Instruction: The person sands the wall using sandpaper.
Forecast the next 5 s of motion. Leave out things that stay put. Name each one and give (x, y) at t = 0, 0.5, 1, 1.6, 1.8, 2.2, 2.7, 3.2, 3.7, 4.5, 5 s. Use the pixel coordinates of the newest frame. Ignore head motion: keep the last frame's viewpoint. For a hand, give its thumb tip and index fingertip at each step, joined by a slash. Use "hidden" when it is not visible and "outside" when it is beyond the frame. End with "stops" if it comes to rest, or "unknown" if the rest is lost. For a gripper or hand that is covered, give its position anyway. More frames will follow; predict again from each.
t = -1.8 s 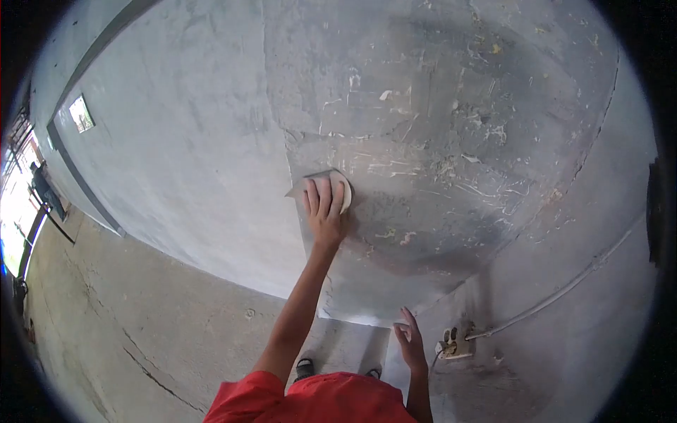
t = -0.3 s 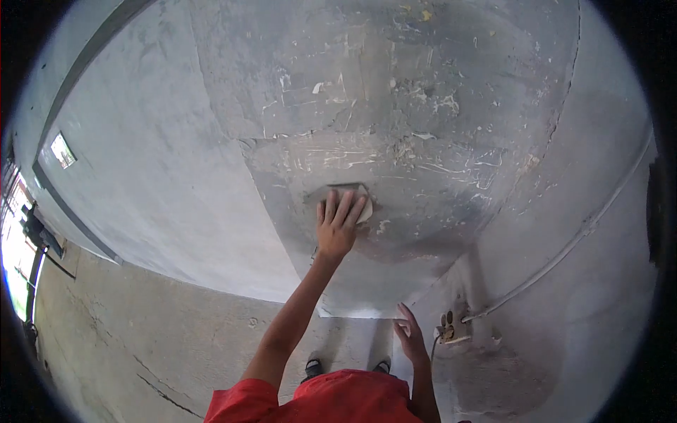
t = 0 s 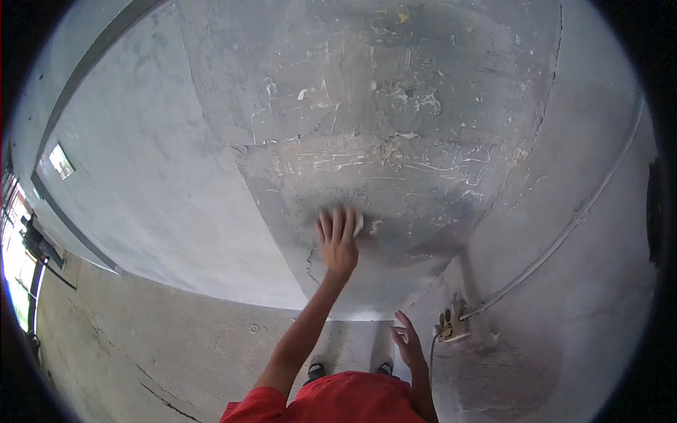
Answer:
folded sandpaper sheet: (341, 223) (340, 226) (339, 210) (346, 188) (337, 252) (344, 248) (343, 260) (358, 254) (362, 256) (366, 200) (383, 219)
left hand: (349, 232)/(352, 208) (346, 236)/(351, 215) (344, 227)/(350, 203) (350, 218)/(361, 193) (343, 257)/(352, 238) (346, 256)/(355, 238) (348, 264)/(355, 246) (361, 259)/(373, 241) (366, 267)/(374, 248) (370, 221)/(373, 198) (378, 237)/(392, 218)
right hand: (393, 331)/(401, 311) (394, 330)/(403, 311) (388, 328)/(395, 308) (397, 329)/(404, 311) (397, 329)/(404, 310) (410, 325)/(417, 307) (406, 328)/(414, 309) (408, 326)/(415, 308) (412, 328)/(421, 310) (403, 334)/(411, 315) (407, 335)/(414, 316)

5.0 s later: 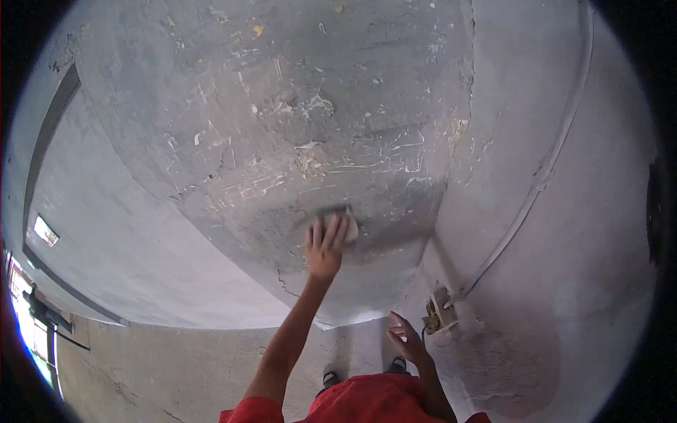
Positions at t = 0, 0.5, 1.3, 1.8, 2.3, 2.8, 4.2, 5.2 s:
folded sandpaper sheet: (334, 226) (323, 219) (344, 239) (341, 223) (355, 223) (337, 203) (413, 192) (326, 291)
left hand: (333, 245)/(342, 224) (325, 239)/(331, 216) (342, 250)/(352, 230) (345, 239)/(350, 216) (355, 240)/(361, 217) (344, 228)/(347, 198) (413, 219)/(420, 197) (329, 301)/(331, 290)
right hand: (390, 335)/(394, 315) (394, 335)/(397, 314) (383, 346)/(388, 327) (392, 341)/(397, 321) (393, 342)/(398, 322) (393, 340)/(397, 321) (396, 346)/(399, 327) (394, 348)/(395, 330)

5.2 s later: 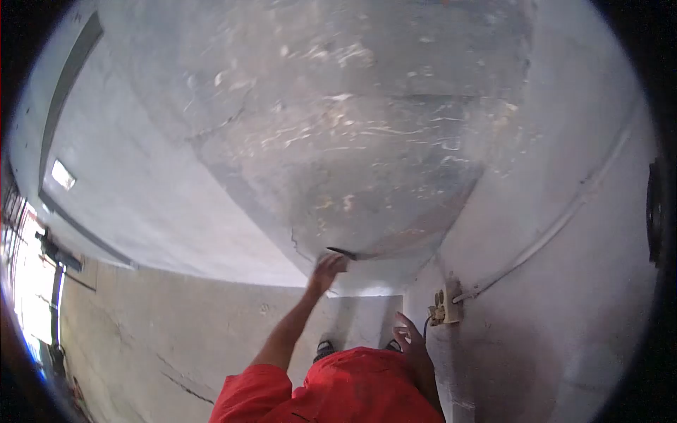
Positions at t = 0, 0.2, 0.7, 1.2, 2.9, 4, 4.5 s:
folded sandpaper sheet: (337, 259) (271, 264) (240, 206) (235, 210) (250, 188) stops
left hand: (339, 270)/(343, 259) (278, 271)/(281, 261) (258, 216)/(245, 199) (251, 224)/(244, 207) (278, 205)/(252, 176) (276, 203)/(253, 177) (270, 209)/(257, 184)
right hand: (395, 333)/(400, 315) (389, 329)/(393, 311) (348, 319)/(352, 301) (342, 323)/(349, 307) unknown

